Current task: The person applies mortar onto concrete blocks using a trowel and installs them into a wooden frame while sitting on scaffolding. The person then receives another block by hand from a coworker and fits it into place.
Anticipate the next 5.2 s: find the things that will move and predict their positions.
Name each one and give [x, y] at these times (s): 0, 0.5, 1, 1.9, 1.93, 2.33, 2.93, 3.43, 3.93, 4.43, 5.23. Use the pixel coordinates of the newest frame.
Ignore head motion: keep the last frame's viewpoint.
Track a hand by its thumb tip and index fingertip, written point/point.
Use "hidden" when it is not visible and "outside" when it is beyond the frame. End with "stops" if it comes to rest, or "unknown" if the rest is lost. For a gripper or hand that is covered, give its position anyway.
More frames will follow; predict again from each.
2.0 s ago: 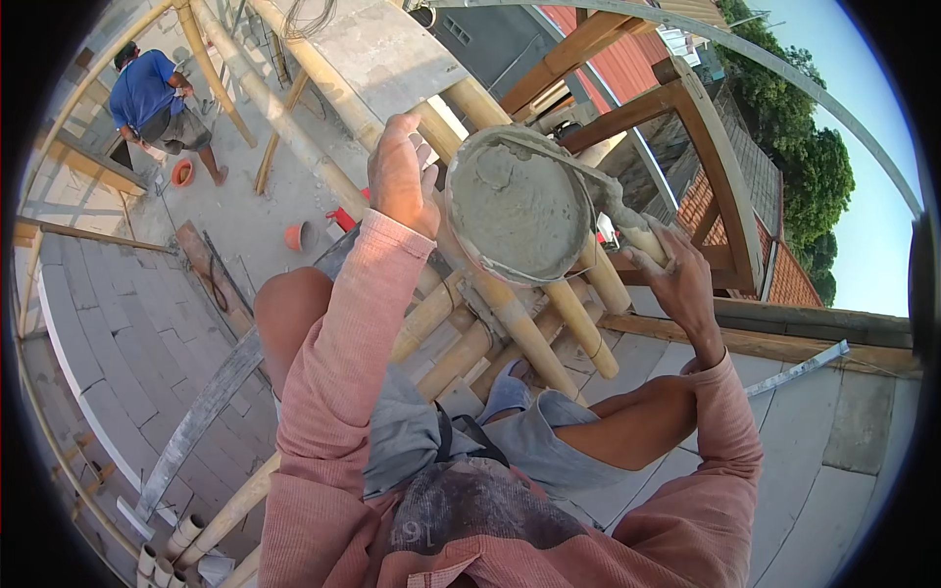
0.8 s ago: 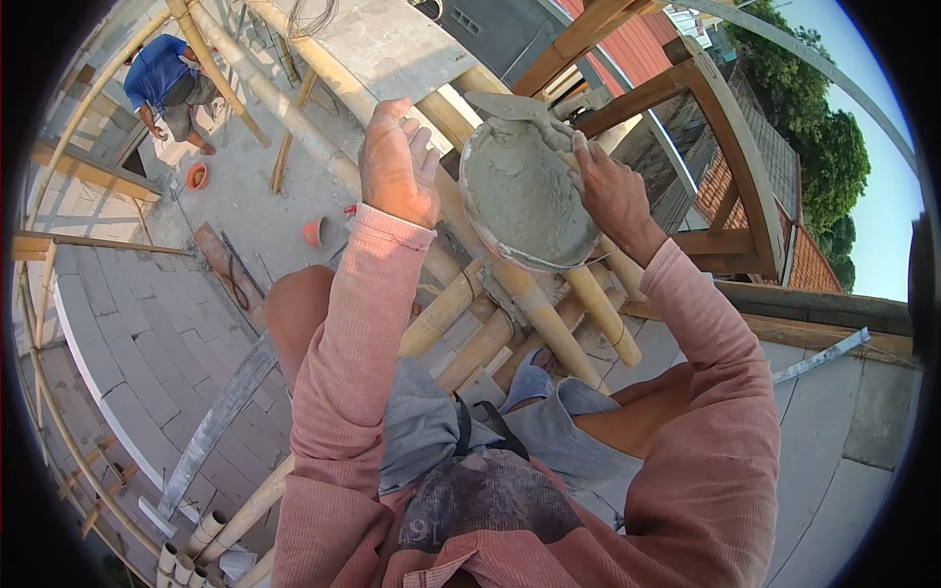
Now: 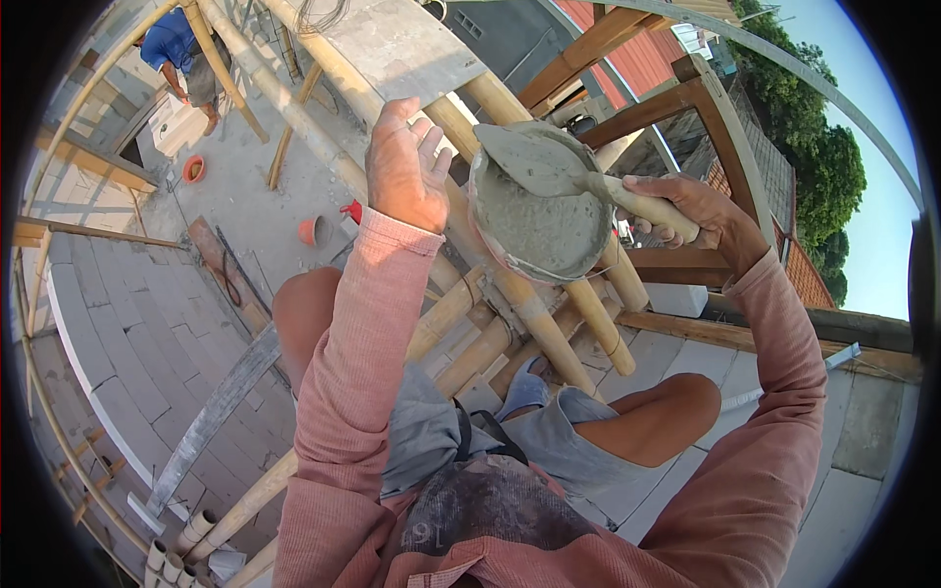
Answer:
mortar trowel with wooden handle: [576, 179] [509, 108] [612, 123] [587, 164] [589, 161] [595, 181] [669, 247] [634, 308] [645, 316] [614, 314] [605, 327]
yellow and black tape measure: hidden hidden hidden hidden hidden hidden [644, 278] [630, 277] [619, 276] [751, 159] [757, 171]
left hand: [410, 91]/[404, 102] [390, 90]/[387, 96] [384, 95]/[386, 102] [441, 103]/[431, 103] [439, 102]/[429, 103] [446, 100]/[428, 96] [538, 237]/[542, 225] [567, 264]/[567, 234] [627, 282]/[619, 253] [759, 175]/[762, 141] [701, 311]/[715, 310]
right hand: [632, 166]/[625, 193] [533, 103]/[555, 136] [657, 175]/[667, 166] [606, 225]/[624, 199] [603, 227]/[622, 201] [598, 235]/[618, 211] [668, 297]/[638, 290] [613, 346]/[605, 341] [622, 350]/[613, 347] [599, 353]/[587, 350] [593, 372]/[583, 364]

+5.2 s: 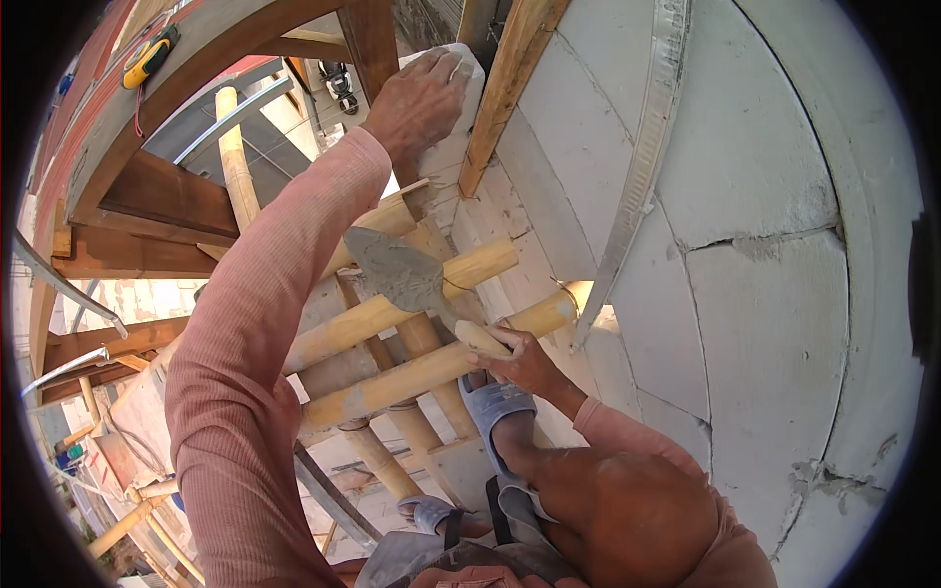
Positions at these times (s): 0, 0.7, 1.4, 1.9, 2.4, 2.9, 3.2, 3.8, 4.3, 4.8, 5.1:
mortar trowel with wooden handle: [426, 290] [465, 298] [465, 278] [476, 267] [489, 263] [487, 260] [482, 257] [484, 284] [482, 313] [466, 362] [450, 377]
white concrete block: [453, 97] [441, 102] [446, 102] [443, 104] [438, 101] [435, 95] [442, 102] [449, 132] [459, 133] [458, 124] [450, 133]
left hand: [460, 89]/[470, 56] [441, 96]/[453, 32] [459, 99]/[441, 35] [458, 95]/[439, 37] [448, 98]/[444, 37] [464, 77]/[427, 23] [473, 72]/[413, 35] [480, 93]/[448, 67] [489, 94]/[443, 55] [487, 89]/[444, 45] [472, 76]/[429, 55]
right hand: [473, 352]/[473, 329] [504, 369]/[505, 344] [505, 347]/[504, 328] [511, 337]/[508, 317] [517, 333]/[514, 311] [520, 327]/[517, 310] [515, 324]/[512, 309] [522, 351]/[516, 338] [527, 373]/[515, 364] [535, 408]/[512, 394] [533, 417]/[515, 408]

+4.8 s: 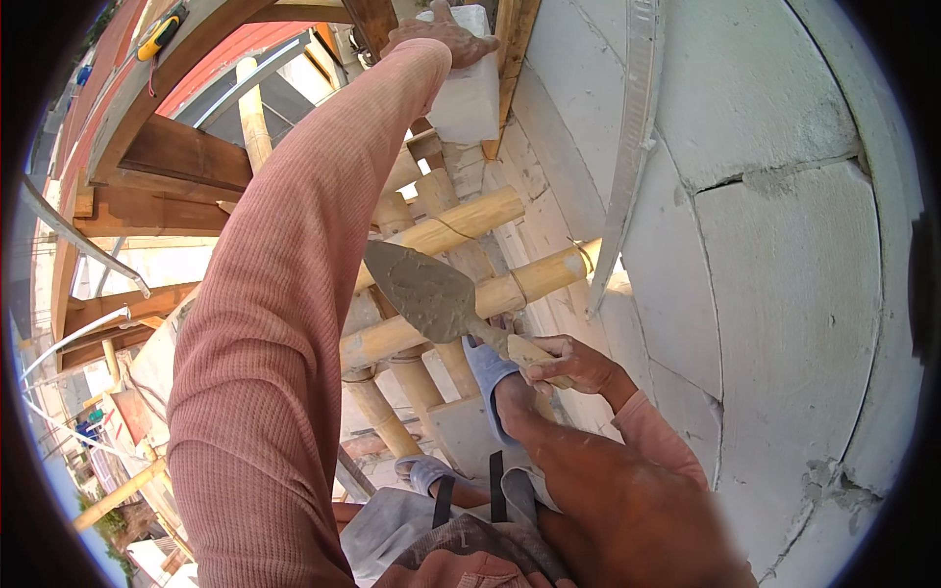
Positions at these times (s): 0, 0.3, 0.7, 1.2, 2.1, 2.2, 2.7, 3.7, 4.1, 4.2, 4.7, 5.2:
mortar trowel with wooden handle: [459, 315] [442, 330] [523, 340] [557, 197] [305, 188] [246, 243] [201, 207] [216, 346] [243, 339] [243, 331] [238, 321] [235, 316]
white concrete block: [465, 85] [455, 95] [443, 140] [336, 356] [400, 326] [395, 331] stops
left hand: [485, 46]/[442, 8] [468, 34]/[428, 17] [477, 78]/[446, 54] [320, 360]/[266, 292] [342, 356]/[342, 341] [338, 357]/[343, 343] [335, 361]/[353, 339] stops
right hand: [527, 366]/[506, 353] [525, 377]/[509, 367] [589, 400]/[541, 379] [620, 285]/[555, 252] [414, 278]/[413, 210] [350, 304]/[346, 231] [286, 278]/[295, 206] [207, 335]/[243, 273] [266, 325]/[297, 296] [274, 324]/[299, 296] [271, 294]/[297, 293] [270, 302]/[295, 289]

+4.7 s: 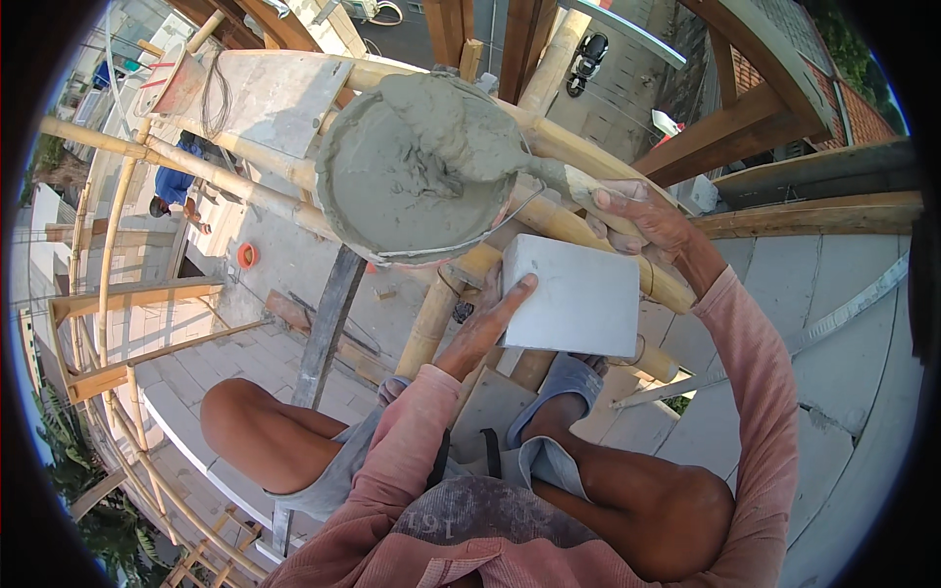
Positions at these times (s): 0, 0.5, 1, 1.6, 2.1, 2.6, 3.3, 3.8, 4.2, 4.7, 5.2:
mortar trowel with wooden handle: [506, 154] [504, 147] [509, 119] [429, 104] [370, 69] [606, 116] [726, 213] [716, 207] [713, 208] [711, 208] [692, 205]
white concrete block: [570, 295] [570, 295] [571, 297] [572, 297] [572, 298] [560, 299] [555, 304] [552, 307] [545, 308] [539, 310] [536, 311]
right hand: [594, 190]/[577, 204] [580, 191]/[570, 198] [581, 147]/[578, 164] [463, 115]/[491, 145] [441, 76]/[436, 111] [700, 176]/[667, 194] [715, 227]/[709, 237] [695, 221]/[708, 229] [688, 229]/[708, 237] [683, 229]/[704, 233] [673, 228]/[699, 227]

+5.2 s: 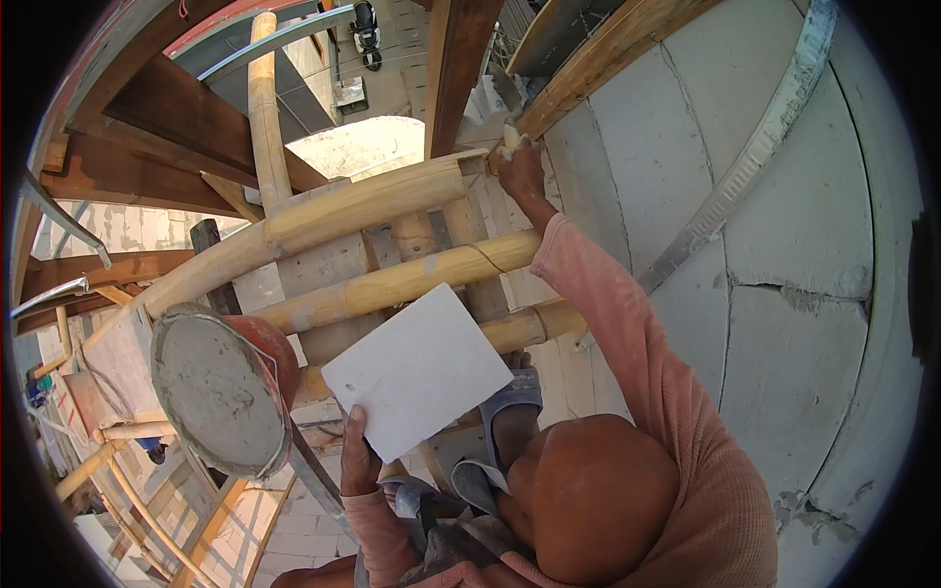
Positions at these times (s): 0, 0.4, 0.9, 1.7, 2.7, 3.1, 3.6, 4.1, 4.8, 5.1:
mortar trowel with wooden handle: [503, 116] [508, 104] [518, 98] [532, 112] [200, 384] [236, 389] [272, 351] [286, 322] [331, 283] [430, 281]
left hand: [356, 403]/[367, 378] [355, 404]/[367, 380] [356, 402]/[368, 379] [378, 404]/[365, 362] [428, 429]/[328, 399] stops
right hand: [500, 156]/[528, 129] [502, 151]/[529, 131] [508, 144]/[534, 127] [528, 143]/[527, 150] [219, 400]/[226, 297] [228, 383]/[285, 346] [315, 334]/[355, 327] [331, 285]/[354, 274] [386, 239]/[400, 233] [538, 261]/[496, 223]

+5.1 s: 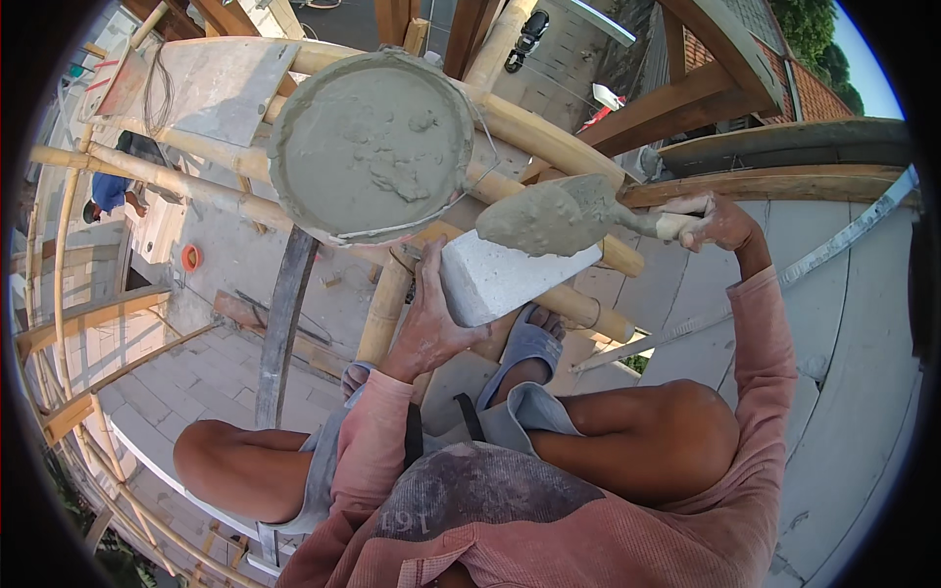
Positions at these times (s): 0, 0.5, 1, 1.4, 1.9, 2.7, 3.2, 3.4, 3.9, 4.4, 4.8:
mortar trowel with wooden handle: [594, 215] [589, 270] [585, 254] [603, 277] [628, 332] [612, 371] [583, 296] [606, 340] [596, 123] [439, 145] [478, 139]
left hand: [489, 324]/[436, 234] [482, 326]/[427, 238] [476, 327]/[423, 241] [479, 333]/[431, 247] [498, 336]/[439, 268] [514, 337]/[451, 275] [510, 338]/[448, 273] [514, 339]/[452, 274] [515, 336]/[456, 274] [517, 337]/[461, 274] [510, 333]/[451, 268]
right hand: [680, 241]/[653, 213] [635, 293]/[637, 260] [606, 275]/[608, 247] [611, 319]/[620, 296] [546, 465]/[556, 440] [613, 447]/[614, 431] [557, 464]/[559, 416] [571, 452]/[574, 410] [694, 223]/[702, 154] [559, 88]/[493, 82] [572, 109]/[554, 59]

